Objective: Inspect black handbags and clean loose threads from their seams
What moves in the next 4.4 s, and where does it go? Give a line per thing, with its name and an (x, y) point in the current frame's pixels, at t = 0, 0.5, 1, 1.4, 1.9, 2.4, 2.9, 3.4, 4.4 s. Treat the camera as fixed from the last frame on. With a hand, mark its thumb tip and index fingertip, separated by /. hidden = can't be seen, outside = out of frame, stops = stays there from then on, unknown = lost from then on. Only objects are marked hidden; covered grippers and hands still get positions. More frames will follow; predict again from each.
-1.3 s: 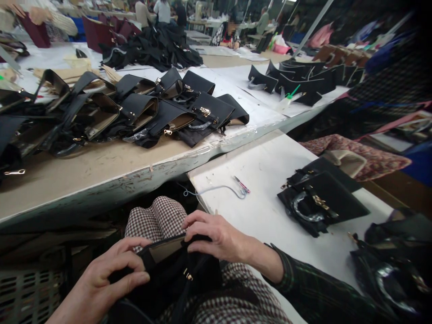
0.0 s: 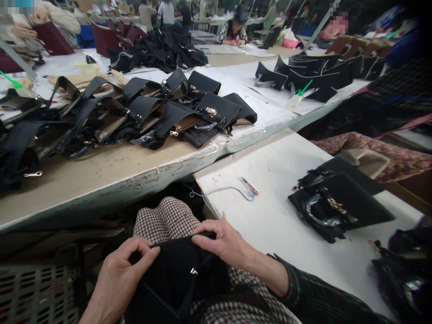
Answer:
black handbag with plastic-wrapped handles: (177, 277) (176, 281) (173, 287) (175, 287) (176, 295) (177, 289) (182, 290) (185, 288) (188, 306)
left hand: (157, 248)/(148, 263) (156, 248)/(146, 263) (153, 250)/(146, 263) (149, 251)/(139, 268) (146, 265)/(143, 250) (151, 267)/(154, 264) (153, 253)/(152, 268) (144, 258)/(145, 276) (148, 266)/(155, 269)
right hand: (196, 239)/(191, 240) (190, 240)/(191, 244) (164, 249)/(172, 253) (164, 250)/(173, 254) (161, 262)/(164, 260) (169, 251)/(157, 249) (164, 251)/(161, 251) (168, 247)/(168, 253) (161, 261)/(163, 265)

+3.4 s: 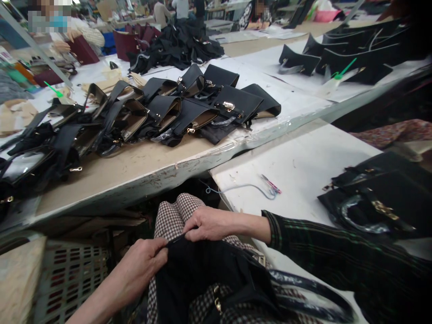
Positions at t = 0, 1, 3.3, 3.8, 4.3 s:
black handbag with plastic-wrapped handles: (208, 277) (211, 294) (196, 235) (207, 201) (208, 232)
left hand: (170, 246)/(171, 262) (173, 253)/(179, 257) (153, 213)/(164, 205) (168, 212)/(169, 202) (173, 221)/(173, 210)
right hand: (190, 238)/(190, 244) (185, 250)/(186, 254) (212, 192)/(211, 175) unknown

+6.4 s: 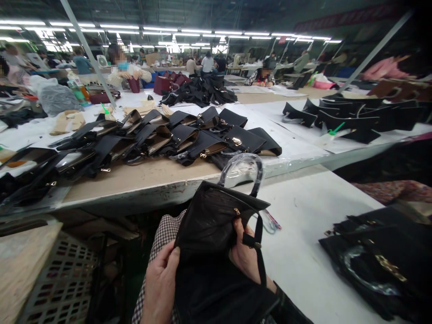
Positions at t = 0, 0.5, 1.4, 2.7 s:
black handbag with plastic-wrapped handles: (211, 255) (216, 258) (217, 260) (209, 275)
left hand: (179, 247)/(179, 240) (183, 253)/(181, 238) (184, 267)/(184, 260) (183, 260)/(182, 244)

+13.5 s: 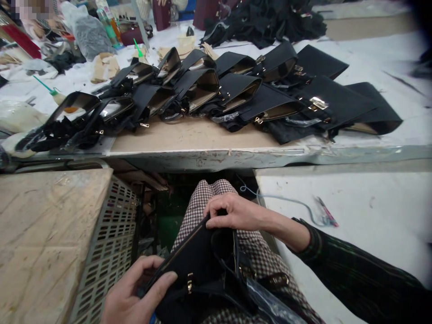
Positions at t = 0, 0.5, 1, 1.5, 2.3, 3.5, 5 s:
black handbag with plastic-wrapped handles: (203, 274) (203, 273) (207, 268) (210, 266) (202, 278) (207, 272) (204, 277)
left hand: (173, 273)/(166, 267) (171, 270)/(172, 259) (177, 251)/(177, 254) (190, 244)/(190, 230) (170, 262)/(163, 258) (178, 256)/(172, 259) (178, 253)/(176, 250)
right hand: (208, 227)/(215, 226) (208, 223)/(212, 222) (212, 222)/(220, 220) (214, 223)/(208, 219) (216, 229)/(214, 220) (201, 241)/(192, 234) (198, 239)/(196, 239)

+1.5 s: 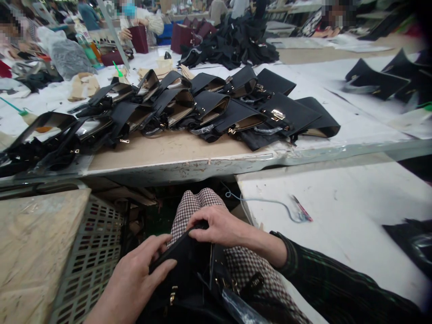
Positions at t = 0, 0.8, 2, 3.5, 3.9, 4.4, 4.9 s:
black handbag with plastic-wrapped handles: (191, 281) (183, 295) (187, 288) (184, 294) (184, 293) (188, 292) (185, 285)
left hand: (170, 260)/(171, 245) (149, 283)/(142, 281) (158, 276)/(151, 280) (158, 272)/(156, 270) (158, 271)/(155, 278) (164, 264)/(157, 271) (161, 265)/(160, 272)
right hand: (194, 234)/(188, 230) (195, 240)/(193, 231) (180, 255)/(172, 249) (178, 253)/(176, 253) (178, 252)/(176, 252) (179, 252)/(179, 250) (184, 241)/(181, 241)

